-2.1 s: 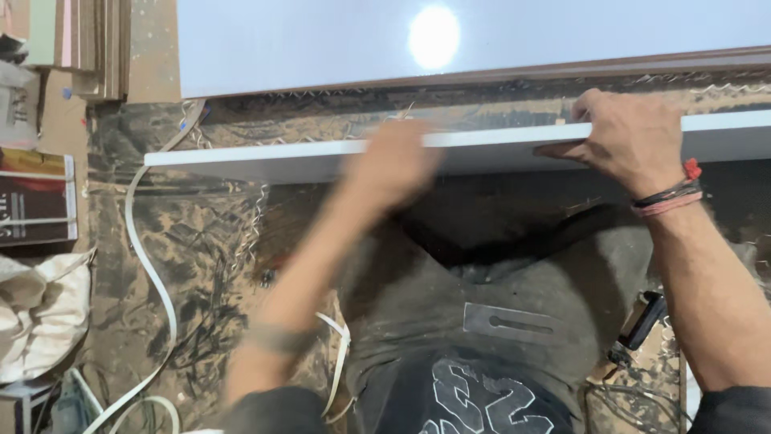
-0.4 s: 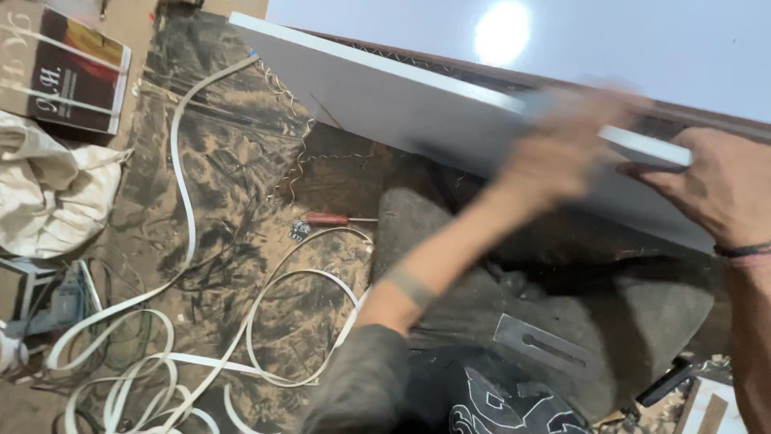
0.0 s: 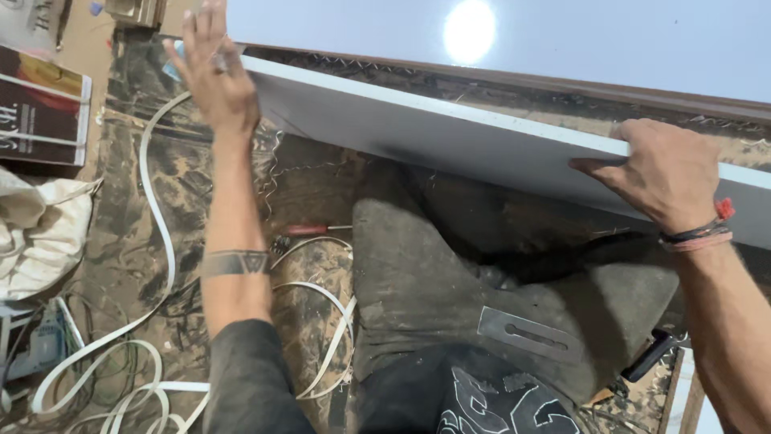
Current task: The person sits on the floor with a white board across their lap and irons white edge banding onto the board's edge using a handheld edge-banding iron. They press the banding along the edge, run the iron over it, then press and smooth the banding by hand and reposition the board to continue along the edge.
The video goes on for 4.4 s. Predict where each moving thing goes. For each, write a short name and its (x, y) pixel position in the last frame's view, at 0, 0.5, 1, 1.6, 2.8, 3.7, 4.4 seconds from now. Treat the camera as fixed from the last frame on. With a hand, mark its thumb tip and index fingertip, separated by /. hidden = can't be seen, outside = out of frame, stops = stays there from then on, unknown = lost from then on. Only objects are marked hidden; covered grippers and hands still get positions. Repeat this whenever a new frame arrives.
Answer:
white laminated board: (518, 151) (539, 158) (471, 142) (445, 143) (441, 153) (427, 156) (428, 148)
blue-backed sandpaper pad: (187, 60) (356, 87) (537, 115) (503, 121) hidden hidden (257, 68)
left hand: (252, 39)/(237, 3) (420, 108)/(419, 83) (568, 149)/(590, 100) (543, 150)/(552, 110) (535, 178)/(530, 171) (305, 94)/(313, 92) (317, 74)/(318, 57)
right hand: (574, 169)/(635, 156) (675, 195)/(708, 191) (567, 171)/(625, 158) (576, 175)/(619, 157) (616, 209)/(669, 208) (670, 236)/(734, 234) (574, 189)/(639, 189)

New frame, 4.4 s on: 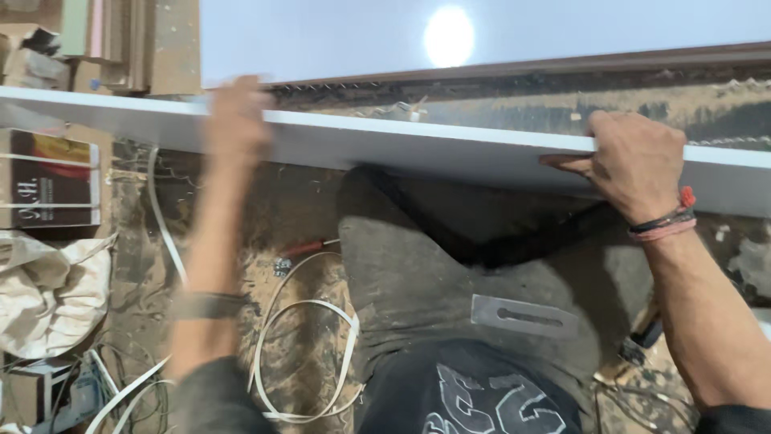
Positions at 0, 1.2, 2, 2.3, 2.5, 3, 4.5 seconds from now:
white laminated board: (398, 147) (375, 136) (414, 149) (419, 148) (421, 149) (417, 148) (444, 149)
blue-backed sandpaper pad: (223, 102) (216, 102) (507, 131) (309, 112) (284, 112) hidden (376, 106)
left hand: (279, 98)/(278, 82) (289, 94)/(290, 78) (558, 159)/(544, 137) (371, 133)/(365, 121) (351, 126)/(352, 111) (342, 117)/(344, 108) (436, 131)/(431, 101)
right hand: (546, 159)/(609, 146) (613, 161)/(683, 146) (607, 170)/(654, 158) (595, 175)/(661, 163) (593, 172)/(656, 161) (626, 180)/(702, 167) (616, 180)/(696, 171)

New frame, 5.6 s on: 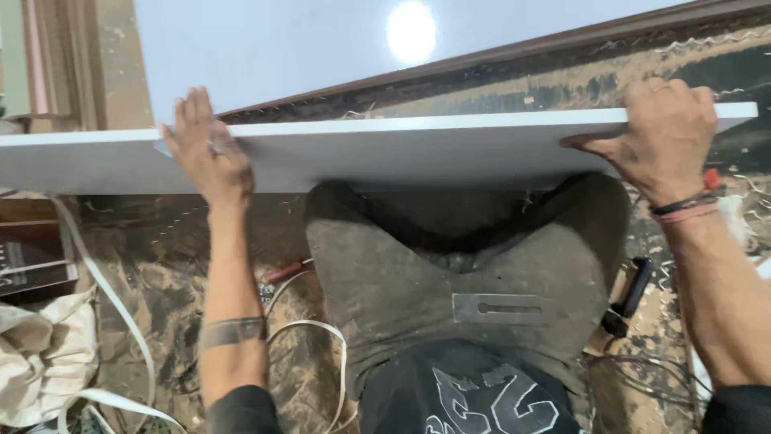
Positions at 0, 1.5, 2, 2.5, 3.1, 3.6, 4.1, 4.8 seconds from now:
white laminated board: (349, 151) (345, 162) (339, 164) (323, 174) (303, 183) (301, 180) (303, 182) (295, 174)
blue-backed sandpaper pad: (181, 145) (429, 131) (180, 129) (465, 115) hidden hidden hidden (430, 138)
left hand: (240, 122)/(232, 94) (473, 149)/(467, 137) (194, 115)/(207, 110) (429, 78)/(479, 70) (416, 168)/(396, 149) (407, 174)/(378, 159) (411, 174)/(377, 161) (407, 166)/(385, 132)
right hand: (569, 147)/(639, 124) (571, 155)/(630, 134) (567, 158)/(633, 135) (480, 131)/(490, 102) (449, 177)/(456, 148) (488, 184)/(478, 158) (538, 165)/(542, 153) (414, 168)/(424, 119)

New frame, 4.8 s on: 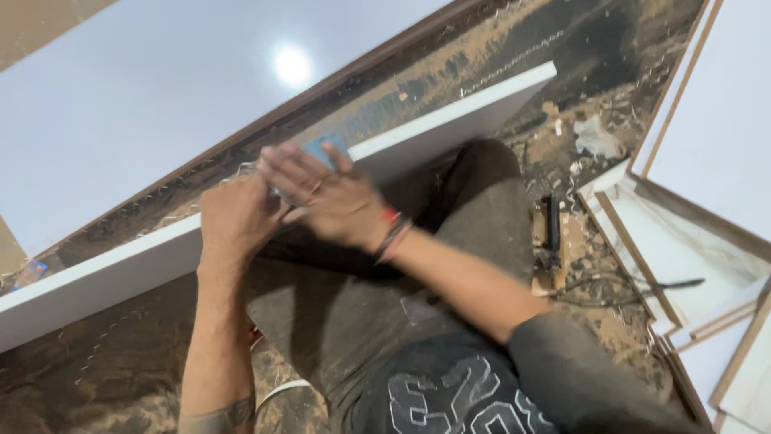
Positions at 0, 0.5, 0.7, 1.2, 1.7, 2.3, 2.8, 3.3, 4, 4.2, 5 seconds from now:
white laminated board: (187, 247) (188, 245) (191, 242) (194, 242) (196, 243) (196, 254) (231, 238) (239, 233) (343, 164) (365, 152) (409, 113)
blue-backed sandpaper pad: (313, 163) (307, 154) (550, 43) (494, 69) (447, 82) (465, 178) (475, 236) (471, 231) stops
left hand: (305, 196)/(271, 172) (304, 191)/(268, 178) (310, 186)/(269, 184) (309, 187)/(269, 184) (316, 185)/(273, 187) (317, 196)/(275, 197) (415, 150)/(403, 140) (188, 253)/(170, 238) (103, 281)/(72, 267) (165, 251)/(138, 239) (349, 153)/(326, 149)
right hand: (313, 195)/(301, 147) (320, 180)/(303, 138) (495, 73)/(505, 22) (447, 105)/(448, 55) (439, 114)/(422, 84) (486, 110)/(470, 94) (474, 206)/(476, 197) (412, 169)/(401, 136) outside (552, 40)/(596, 9) (436, 46)/(504, 25)

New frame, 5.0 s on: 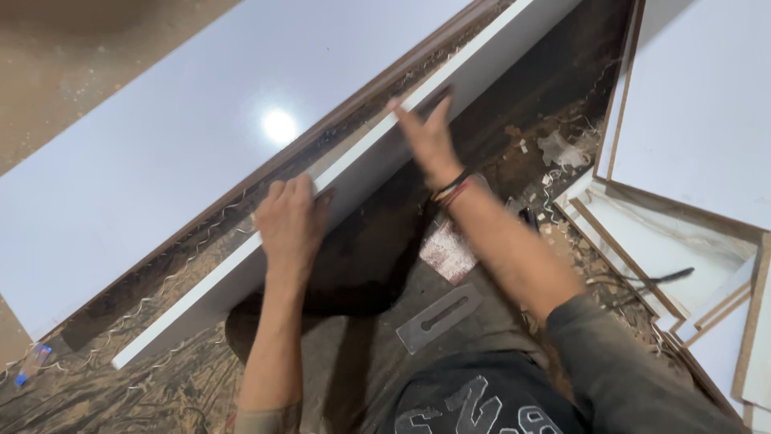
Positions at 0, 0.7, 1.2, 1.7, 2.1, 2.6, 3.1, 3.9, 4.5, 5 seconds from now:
white laminated board: (373, 157) (402, 144) (434, 178) (474, 189) (469, 178) (459, 172) (461, 167) (682, 165) (694, 149) (605, 161)
left hand: (329, 199)/(307, 198) (215, 327)/(195, 295) (267, 358)/(266, 327) (385, 413)/(385, 394) (379, 405)/(385, 381) (260, 263)/(246, 275) (237, 239)/(230, 245) (540, 266)/(539, 251) (410, 230)/(413, 220) (280, 236)/(272, 214)
right hand: (391, 97)/(450, 71) (387, 130)/(437, 99) (490, 150)/(520, 114) (577, 200)/(582, 163) (518, 230)/(526, 212) (510, 233)/(513, 223) (554, 223)/(546, 207) (676, 316)/(678, 309) (730, 220)/(742, 212) (491, 184)/(490, 171)

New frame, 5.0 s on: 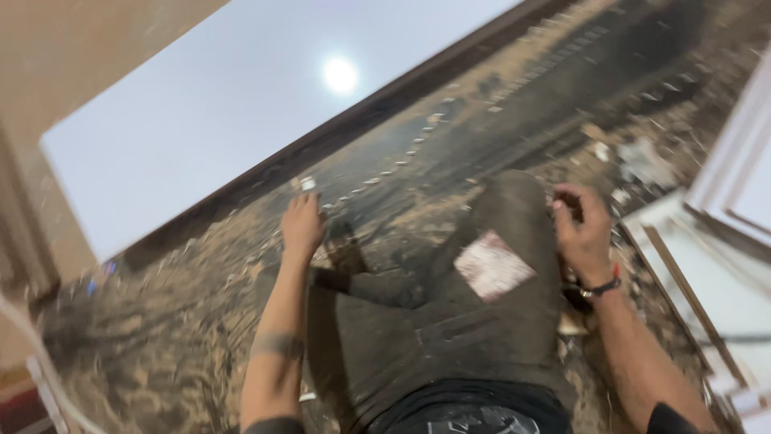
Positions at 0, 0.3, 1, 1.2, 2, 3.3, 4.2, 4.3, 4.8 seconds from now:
white laminated board: (313, 66) (313, 61) (317, 77) (329, 72) (371, 152) (284, 209) (249, 221) (263, 216) (277, 203)
long white edge banding strip: (48, 374) (48, 374) (48, 374) (48, 374) (48, 374) (48, 374) outside outside outside
left hand: (326, 208)/(321, 185) (291, 153)/(281, 120) (303, 148)/(297, 122) (311, 166)/(306, 132) (289, 292)/(306, 250) (222, 426)/outside outside outside outside
right hand: (558, 196)/(561, 181) (493, 183)/(494, 171) (497, 183)/(494, 176) (489, 182)/(487, 176) (416, 159)/(387, 143) (352, 232)/(341, 223) (329, 257)/(327, 246) (336, 258)/(335, 246) (346, 261)/(349, 248)

